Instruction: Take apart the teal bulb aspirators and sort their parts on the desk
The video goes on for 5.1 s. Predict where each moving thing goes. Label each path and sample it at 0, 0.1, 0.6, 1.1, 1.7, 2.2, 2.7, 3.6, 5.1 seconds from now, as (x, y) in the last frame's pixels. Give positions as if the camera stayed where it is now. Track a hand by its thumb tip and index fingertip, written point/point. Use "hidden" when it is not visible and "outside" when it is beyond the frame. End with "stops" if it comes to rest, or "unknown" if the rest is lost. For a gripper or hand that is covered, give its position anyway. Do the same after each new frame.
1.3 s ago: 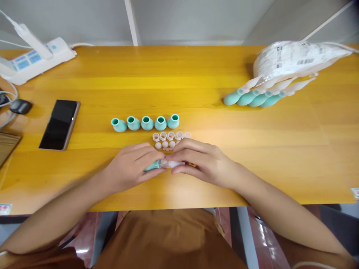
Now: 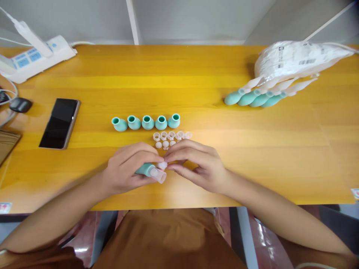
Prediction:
teal aspirator bulb: (145, 170) (145, 170) (151, 178) (151, 175) (151, 172) (151, 171) (151, 172) (151, 175) (153, 167)
clear connector tube: (159, 176) (159, 176) (163, 183) (163, 181) (163, 176) (163, 175) (162, 176) (161, 181) (177, 163)
white nozzle tip: (162, 165) (162, 165) (167, 172) (166, 169) (166, 166) (166, 165) (167, 164) (195, 140) (194, 144)
left hand: (168, 177)/(163, 164) (167, 177)/(162, 164) (170, 183)/(170, 171) (169, 182)/(169, 171) (170, 180)/(165, 167) (170, 177)/(166, 166) (169, 176)/(165, 168) (167, 179)/(166, 170) (166, 177)/(166, 167)
right hand: (170, 171)/(164, 166) (170, 170)/(165, 166) (172, 172)/(173, 173) (175, 169)/(179, 172) (198, 152)/(197, 157) (197, 151)/(196, 154) (177, 170)/(176, 160) (198, 140)/(194, 142) (172, 174)/(173, 168)

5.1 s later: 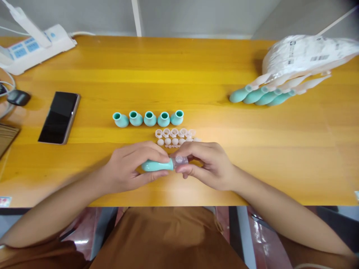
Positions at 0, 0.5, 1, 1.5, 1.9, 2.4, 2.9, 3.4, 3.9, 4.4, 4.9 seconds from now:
teal aspirator bulb: (156, 165) (158, 163) (159, 151) (160, 150) (164, 159) (208, 112) (191, 118) stops
clear connector tube: (180, 161) (204, 120) (201, 132) stops
teal aspirator bulb: (238, 96) (238, 96) (238, 96) (238, 96) (238, 96) (238, 96) (238, 96) (238, 96) (237, 96) (166, 155) (147, 157)
clear connector tube: (252, 86) (252, 86) (252, 86) (252, 86) (252, 86) (252, 86) (252, 86) (252, 86) (249, 89) (188, 143) (168, 153)
white nozzle tip: (261, 79) (261, 79) (261, 79) (261, 79) (261, 79) (261, 79) (261, 79) (261, 79) (234, 106) (199, 139) hidden
left hand: (168, 175)/(169, 165) (169, 179)/(168, 162) (165, 161)/(165, 148) (162, 158)/(163, 146) (171, 169)/(166, 152) (156, 160)/(166, 148) (159, 166)/(168, 158) (158, 164)/(167, 157) (157, 163)/(167, 157) (168, 170)/(162, 137) (164, 157)/(160, 151)
right hand: (175, 173)/(176, 166) (201, 128)/(197, 123) (205, 132)/(194, 135) (204, 132)/(195, 134) (189, 158)/(182, 141) (211, 119)/(205, 107) (195, 118)/(189, 111) (258, 85)/(256, 63) (261, 81)/(253, 79) (208, 131)/(214, 134) (174, 156)/(171, 149)

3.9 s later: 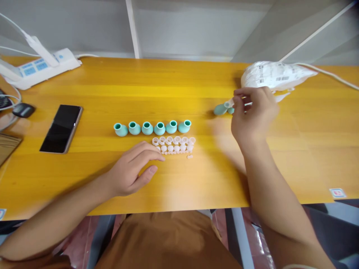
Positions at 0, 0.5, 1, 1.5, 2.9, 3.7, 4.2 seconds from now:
teal aspirator bulb: (222, 109) (163, 160) (146, 163) (147, 165) (149, 168) (154, 175) (152, 168)
clear connector tube: (230, 103) (182, 149) (165, 158) (165, 158) (163, 157) (165, 159) (164, 161)
white nozzle tip: (216, 119) (190, 145) hidden hidden hidden hidden hidden
left hand: (155, 168)/(164, 161) (165, 174)/(159, 144) (161, 163)/(158, 157) (161, 163)/(159, 160) (162, 163)/(162, 159) (165, 170)/(164, 166) (167, 167)/(162, 161)
right hand: (238, 98)/(232, 95) (196, 139)/(202, 141) (170, 161)/(167, 154) (171, 163)/(166, 161) (169, 159)/(167, 159) (166, 161)/(170, 166) (177, 154)/(175, 160)

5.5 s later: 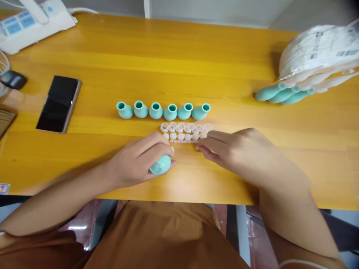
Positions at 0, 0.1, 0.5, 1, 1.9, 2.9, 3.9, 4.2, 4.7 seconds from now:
teal aspirator bulb: (160, 164) (160, 162) (157, 152) (152, 149) (150, 155) (154, 154) (153, 152) (157, 156) (155, 155)
clear connector tube: hidden hidden (179, 154) (176, 154) (167, 167) (171, 164) (171, 159) (175, 163) (174, 162)
white nozzle tip: (172, 150) (174, 150) (191, 154) (195, 155) (179, 158) hidden hidden (177, 157) (176, 155)
left hand: (173, 160)/(172, 157) (173, 160)/(173, 155) (177, 159)/(169, 149) (175, 164)/(170, 153) (177, 171)/(168, 159) (177, 169)/(169, 162) (173, 163)/(168, 159) stops
right hand: (207, 144)/(209, 148) (210, 139)/(208, 140) (183, 162)/(179, 150) (189, 166)/(181, 156) (177, 170)/(177, 157) (182, 164)/(184, 165) (211, 146)/(211, 157) (203, 145)/(201, 151) (199, 146)/(200, 152)

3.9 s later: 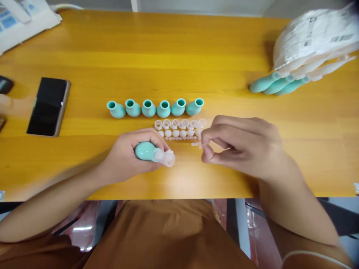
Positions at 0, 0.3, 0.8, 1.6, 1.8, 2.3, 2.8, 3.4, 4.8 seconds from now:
teal aspirator bulb: (146, 152) (149, 155) (147, 154) (147, 152) (144, 151) (142, 152) (145, 152) (156, 159) (162, 170)
clear connector tube: (164, 157) (170, 161) (168, 160) (165, 159) (163, 156) (163, 154) (165, 157) (180, 159) (213, 121)
white nozzle tip: hidden (171, 155) (169, 153) (205, 129) (218, 120) (212, 119) (207, 134) stops
left hand: (167, 161)/(161, 158) (165, 162)/(165, 159) (167, 161)/(163, 158) (171, 165)/(160, 157) (172, 163)/(159, 156) (171, 160)/(157, 155) (169, 162)/(158, 153) (168, 167)/(162, 154) (173, 189)/(175, 169)
right hand: (204, 142)/(204, 153) (197, 141)/(196, 148) (193, 142)/(195, 148) (174, 165)/(173, 162) (210, 125)/(212, 117) (213, 121)/(211, 121) (206, 139)/(208, 135) (175, 175)/(172, 158) (215, 122)/(209, 125)

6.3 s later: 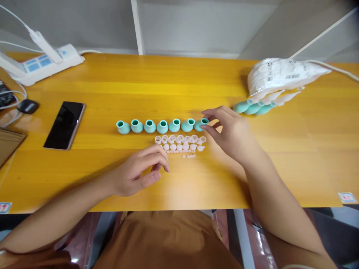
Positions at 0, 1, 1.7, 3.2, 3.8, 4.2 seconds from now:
teal bulb aspirator with nozzle: (242, 107) (251, 94) (150, 162) (155, 167) stops
left hand: (164, 176)/(170, 175) (165, 172)/(168, 174) (162, 162)/(163, 157) (165, 165)/(165, 164) (162, 162)/(160, 165) (162, 164)/(161, 166)
right hand: (202, 125)/(199, 117) (279, 88)/(274, 81) (178, 154)/(173, 152) (175, 161)/(171, 166) (186, 154)/(185, 161) (182, 152)/(185, 158)

